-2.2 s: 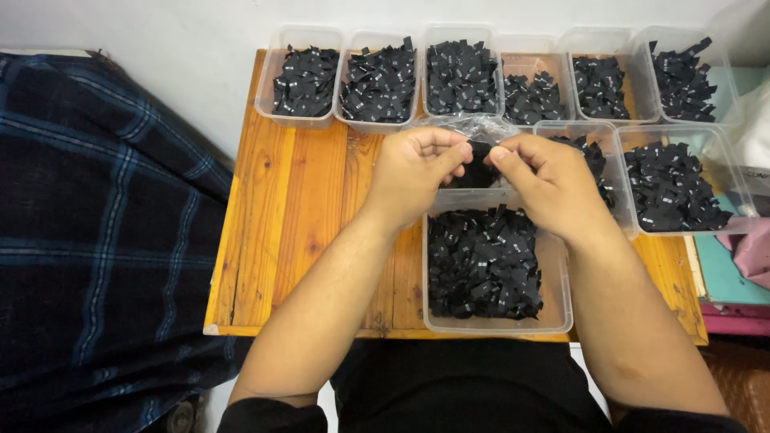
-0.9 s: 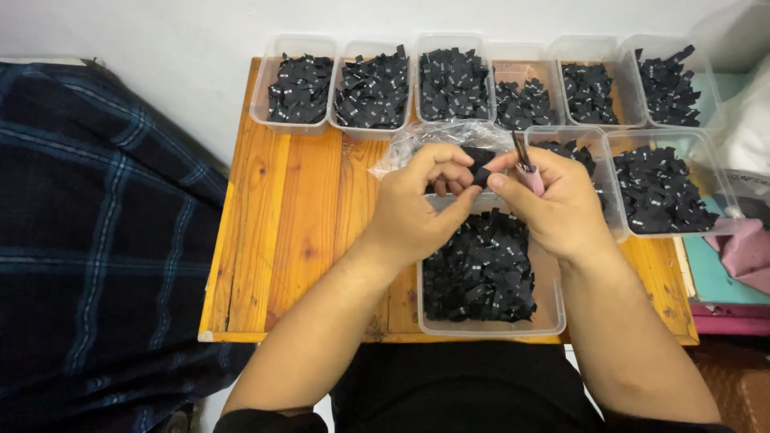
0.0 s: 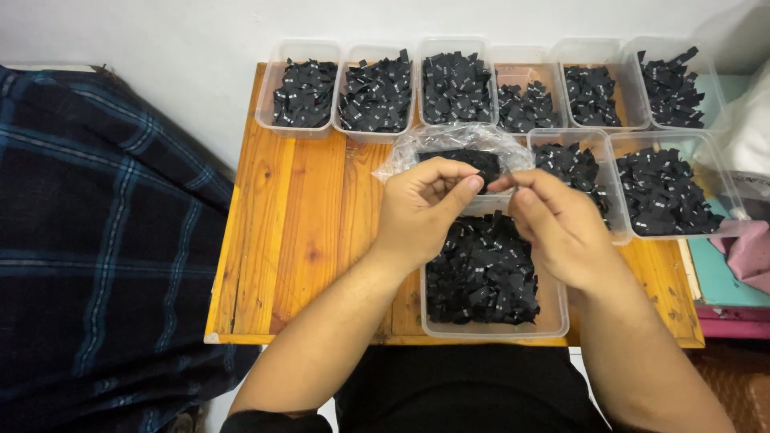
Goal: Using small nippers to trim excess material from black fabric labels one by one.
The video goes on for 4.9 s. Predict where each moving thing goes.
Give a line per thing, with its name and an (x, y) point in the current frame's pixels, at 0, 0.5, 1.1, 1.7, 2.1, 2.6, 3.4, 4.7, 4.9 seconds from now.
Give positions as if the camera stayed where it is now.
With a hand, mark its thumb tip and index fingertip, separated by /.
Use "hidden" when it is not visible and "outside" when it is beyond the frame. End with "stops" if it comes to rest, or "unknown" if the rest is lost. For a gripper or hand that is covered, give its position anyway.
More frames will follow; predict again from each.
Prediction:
pink-handled thread nippers: (517, 189) (501, 196) (499, 198) (497, 197) (496, 195) (490, 183) (479, 173) (493, 182) (494, 182)
small black fabric label: (480, 177) (481, 179) (482, 182) (482, 181) (481, 180) (474, 170) (467, 164) (474, 167) (474, 167)
left hand: (477, 176)/(480, 168) (480, 181)/(482, 178) (484, 184)/(485, 183) (483, 184)/(483, 184) (483, 183)/(484, 183) (472, 168)/(473, 167) (465, 166)/(467, 163) stops
right hand: (521, 192)/(491, 197) (500, 195)/(487, 206) (499, 194)/(488, 211) (500, 193)/(488, 211) (497, 193)/(489, 212) (494, 182)/(484, 201) (484, 170)/(473, 193) (492, 180)/(480, 194) (493, 182)/(482, 194)

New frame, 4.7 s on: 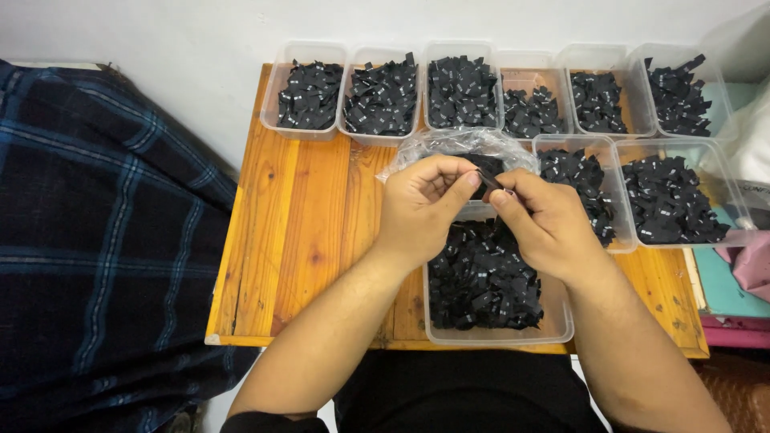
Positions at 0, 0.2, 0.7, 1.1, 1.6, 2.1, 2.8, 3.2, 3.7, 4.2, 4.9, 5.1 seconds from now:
pink-handled thread nippers: (498, 188) (499, 187) (498, 187) (503, 184) (499, 187) (502, 186) (502, 186) (500, 191) (509, 179) (525, 177) (526, 170) (537, 166)
left hand: (476, 171)/(479, 167) (475, 171)/(478, 166) (477, 173)/(477, 168) (478, 171)/(478, 168) (478, 173)/(478, 170) (479, 174)/(480, 171) (478, 176)/(478, 174) (481, 179)/(482, 180) (472, 173)/(475, 167) (464, 172)/(462, 150) (472, 182)/(476, 152) (454, 164)/(466, 151)
right hand: (497, 185)/(485, 199) (498, 187)/(487, 199) (498, 188)/(487, 201) (505, 183)/(492, 199) (500, 188)/(489, 201) (502, 184)/(490, 199) (506, 185)/(492, 200) (502, 192)/(490, 205) (510, 182)/(501, 180) (513, 183)/(515, 151) (497, 175)/(498, 168) (507, 167)/(505, 165)

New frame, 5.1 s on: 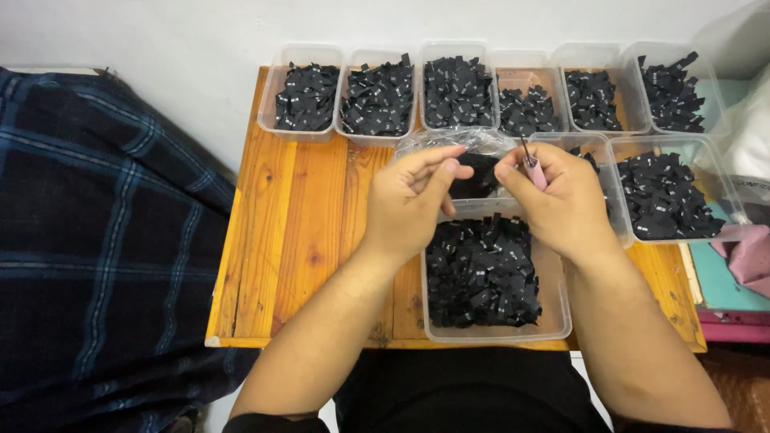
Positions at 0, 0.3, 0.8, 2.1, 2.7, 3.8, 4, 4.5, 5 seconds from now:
pink-handled thread nippers: (532, 165) (545, 158) (536, 157) (560, 157) (552, 168) (545, 226) (554, 217) stops
left hand: (450, 163)/(461, 151) (407, 144)/(444, 178) (479, 188)/(475, 173) (453, 226)/(470, 233) (466, 236)/(480, 246) (492, 230)/(496, 233) (489, 233)/(495, 236) (488, 252)/(501, 238) (487, 243)/(500, 238)
right hand: (502, 166)/(500, 165) (520, 161)/(519, 162) (510, 164)/(509, 168) (535, 157)/(515, 159) (520, 171)/(509, 169) (509, 241)/(513, 240) (518, 229)/(523, 236) (523, 224)/(525, 227) (522, 225)/(524, 226)

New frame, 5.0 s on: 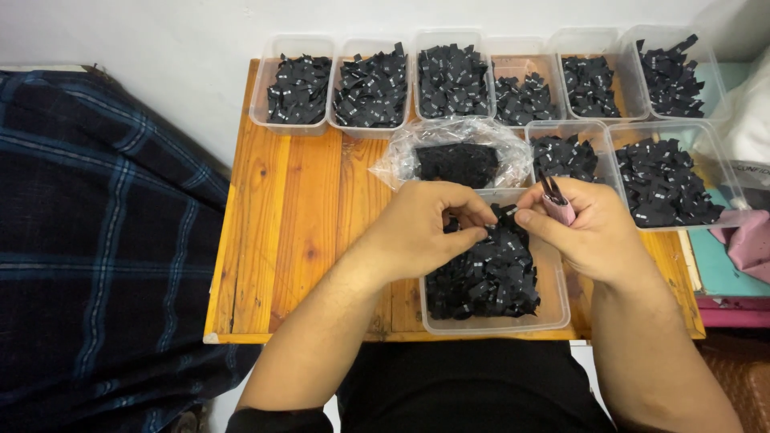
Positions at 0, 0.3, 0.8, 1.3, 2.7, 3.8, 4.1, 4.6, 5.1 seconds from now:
pink-handled thread nippers: (555, 201) (548, 199) (540, 194) hidden (508, 173) (531, 179) (529, 182) (627, 158) (621, 158)
small black fabric label: (490, 227) (500, 209) (499, 210) (482, 176) (485, 167) (488, 179) (494, 187) hidden hidden
left hand: (484, 234)/(497, 228) (494, 218)/(496, 206) (500, 215)/(501, 197) (478, 178)/(477, 166) (479, 170)/(475, 158) (487, 181)/(481, 171) (492, 190)/(489, 176) (462, 236)/(485, 240) (462, 229)/(478, 237)
right hand: (520, 215)/(522, 216) (509, 213)/(510, 214) (496, 210)/(503, 201) (525, 186)/(494, 197) (520, 179)/(494, 192) (496, 182)/(498, 171) (496, 188)/(496, 185) (617, 167)/(619, 181) (604, 162)/(608, 148)

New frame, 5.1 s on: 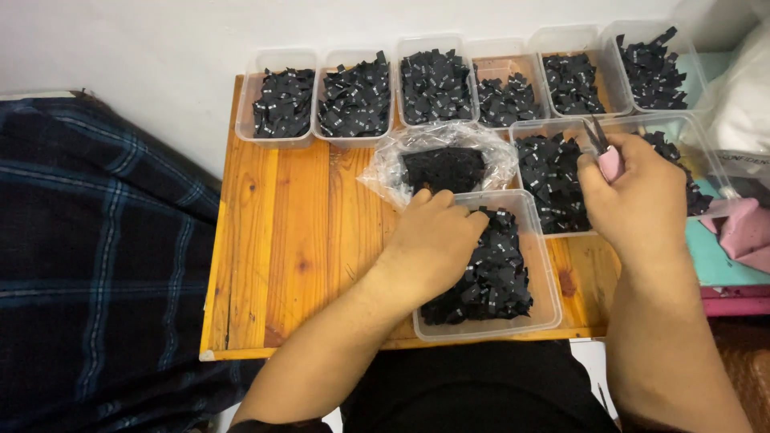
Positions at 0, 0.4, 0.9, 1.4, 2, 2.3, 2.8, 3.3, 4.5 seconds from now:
pink-handled thread nippers: (605, 154) (588, 164) (536, 209) (538, 204) (538, 189) (535, 191) (513, 197) (493, 205) (496, 207)
small black fabric label: hidden hidden (491, 216) (490, 215) (487, 200) (484, 197) (468, 186) (468, 190) (474, 198)
left hand: (452, 233)/(468, 240) (463, 228)/(485, 222) (478, 215)/(454, 226) (484, 219)/(485, 203) (479, 215)/(483, 195) (478, 207)/(481, 192) (467, 189)/(468, 182) (473, 194)/(473, 186) (474, 202)/(475, 196)
right hand: (588, 159)/(592, 145) (558, 174)/(555, 157) (502, 226)/(502, 219) (494, 217)/(496, 204) (488, 200)/(491, 189) (485, 195)/(489, 186) (514, 198)/(493, 197) (498, 202)/(481, 204) (503, 208)/(486, 208)

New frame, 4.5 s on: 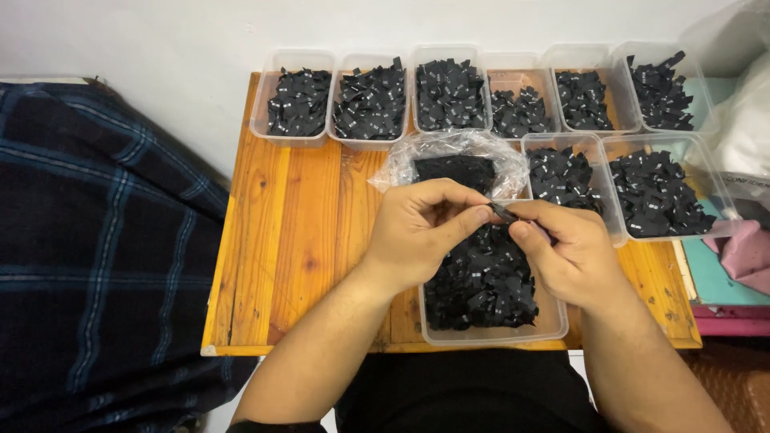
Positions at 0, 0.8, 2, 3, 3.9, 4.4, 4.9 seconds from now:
pink-handled thread nippers: (509, 216) (496, 200) (493, 191) (499, 188) hidden hidden hidden
small black fabric label: (491, 206) (482, 189) (475, 179) (478, 181) (458, 169) hidden hidden
left hand: (491, 210)/(492, 204) (482, 188)/(482, 184) (478, 180)/(477, 173) (477, 180)/(474, 173) (462, 178)/(457, 167) (451, 172)/(448, 154) (450, 174)/(445, 162)
right hand: (516, 218)/(498, 217) (498, 195)/(485, 201) (494, 188)/(480, 195) (502, 185)/(487, 197) unknown

